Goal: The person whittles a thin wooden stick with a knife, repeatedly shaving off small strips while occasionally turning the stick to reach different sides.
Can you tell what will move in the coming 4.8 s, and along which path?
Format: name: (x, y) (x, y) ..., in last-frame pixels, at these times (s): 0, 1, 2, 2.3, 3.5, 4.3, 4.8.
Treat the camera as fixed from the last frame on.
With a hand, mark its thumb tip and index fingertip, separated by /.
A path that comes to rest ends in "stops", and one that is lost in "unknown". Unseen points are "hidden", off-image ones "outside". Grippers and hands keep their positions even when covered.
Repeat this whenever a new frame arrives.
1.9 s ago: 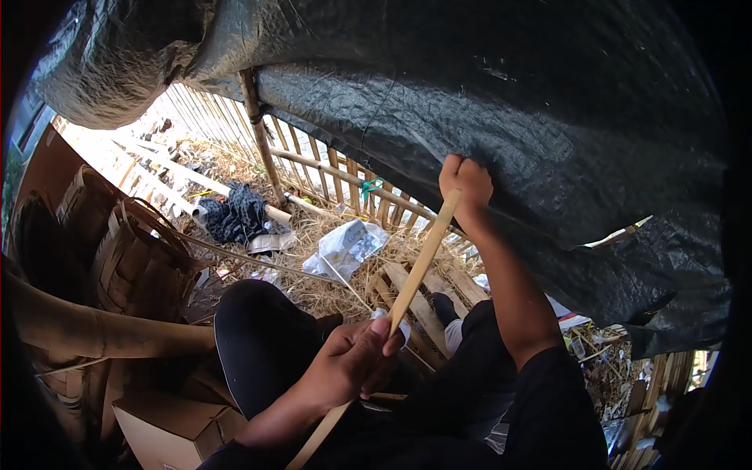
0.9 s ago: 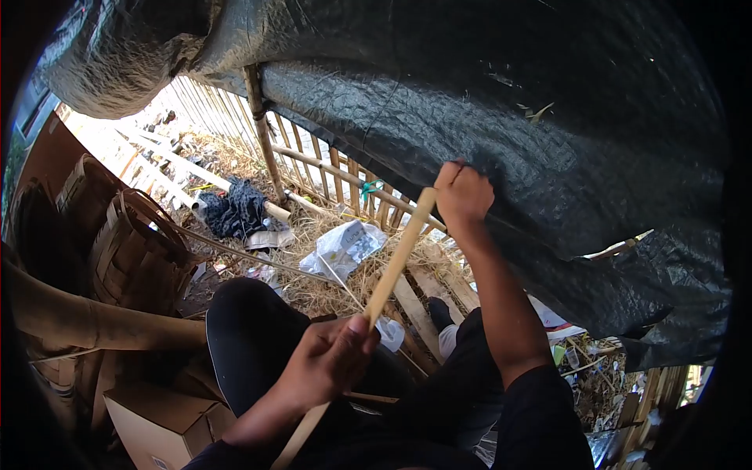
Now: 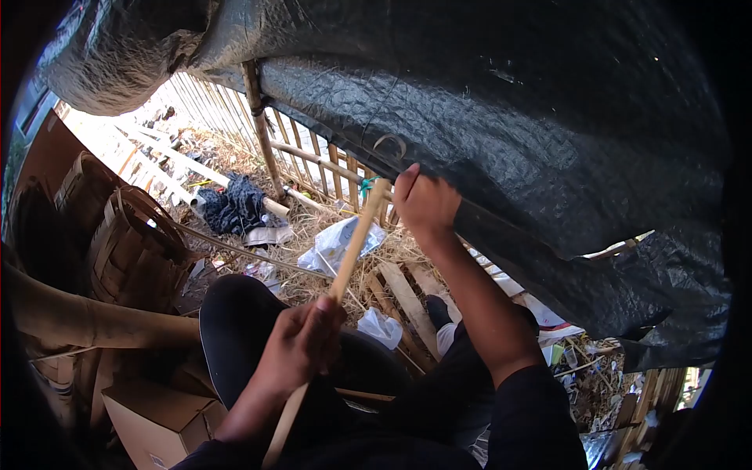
thin wooden stick: (330, 308) (316, 300) (345, 303) (328, 294) (335, 298) (340, 299) (331, 300)
knife with pink handle: (397, 174) (352, 236) (377, 249) (449, 167) (355, 258) (363, 261) (399, 191)
left hand: (324, 292)/(338, 330) (312, 272)/(327, 305) (329, 287)/(346, 328) (310, 284)/(331, 326) (313, 289)/(327, 328) (320, 296)/(340, 335) (313, 290)/(330, 328)
right hand: (407, 171)/(409, 194) (373, 210)/(377, 224) (403, 218)/(405, 232) (464, 162)/(448, 195) (384, 231)/(387, 251) (390, 232)/(391, 259) (426, 172)/(421, 195)

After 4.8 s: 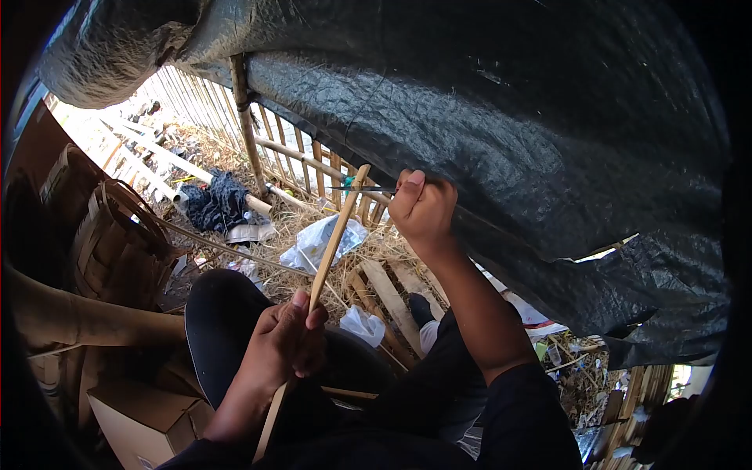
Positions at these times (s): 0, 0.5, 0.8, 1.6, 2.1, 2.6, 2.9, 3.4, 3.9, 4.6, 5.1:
thin wooden stick: (314, 297) (325, 307) (322, 300) (362, 285) (351, 288) (333, 285) (345, 285) (332, 284) stops
knife with pink handle: (382, 189) (376, 204) (372, 215) (425, 151) (417, 146) (384, 185) (409, 156) (386, 177) (378, 175) (399, 152) (397, 155)
left hand: (296, 287)/(313, 325) (308, 297)/(324, 337) (301, 286)/(321, 326) (343, 296)/(354, 334) (328, 300)/(341, 339) (313, 294)/(325, 331) (320, 303)/(331, 341) (309, 299)/(321, 336) stops
right hand: (409, 170)/(404, 193) (457, 148)/(455, 173) (384, 214)/(371, 229) (417, 156)/(416, 185) (422, 152)/(426, 188) (395, 183)/(417, 216) (419, 158)/(433, 203) (393, 183)/(405, 224) (384, 185)/(406, 225) (408, 158)/(418, 203) (407, 157)/(419, 203)

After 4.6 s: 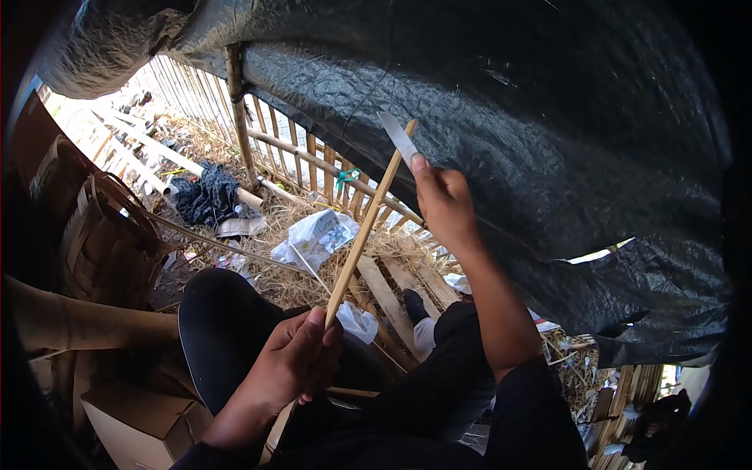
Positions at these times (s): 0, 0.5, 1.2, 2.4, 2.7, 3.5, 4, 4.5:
thin wooden stick: (344, 278) (341, 281) (329, 277) (337, 278) (335, 279) (342, 274) (368, 267) (386, 263)
knife with pink handle: (407, 149) (405, 152) (347, 218) (384, 181) (383, 178) (323, 282) (371, 215) (428, 157)
left hand: (313, 303)/(329, 343) (311, 304)/(327, 345) (305, 298)/(321, 339) (304, 298)/(324, 338) (304, 296)/(323, 334) (306, 293)/(329, 332) (322, 304)/(348, 344) (344, 306)/(360, 344)
right hand: (417, 156)/(425, 202) (417, 155)/(426, 202) (358, 231)/(381, 266) (403, 179)/(406, 229) (399, 172)/(400, 220) (338, 281)/(347, 302) (370, 238)/(378, 275) (448, 166)/(441, 187)

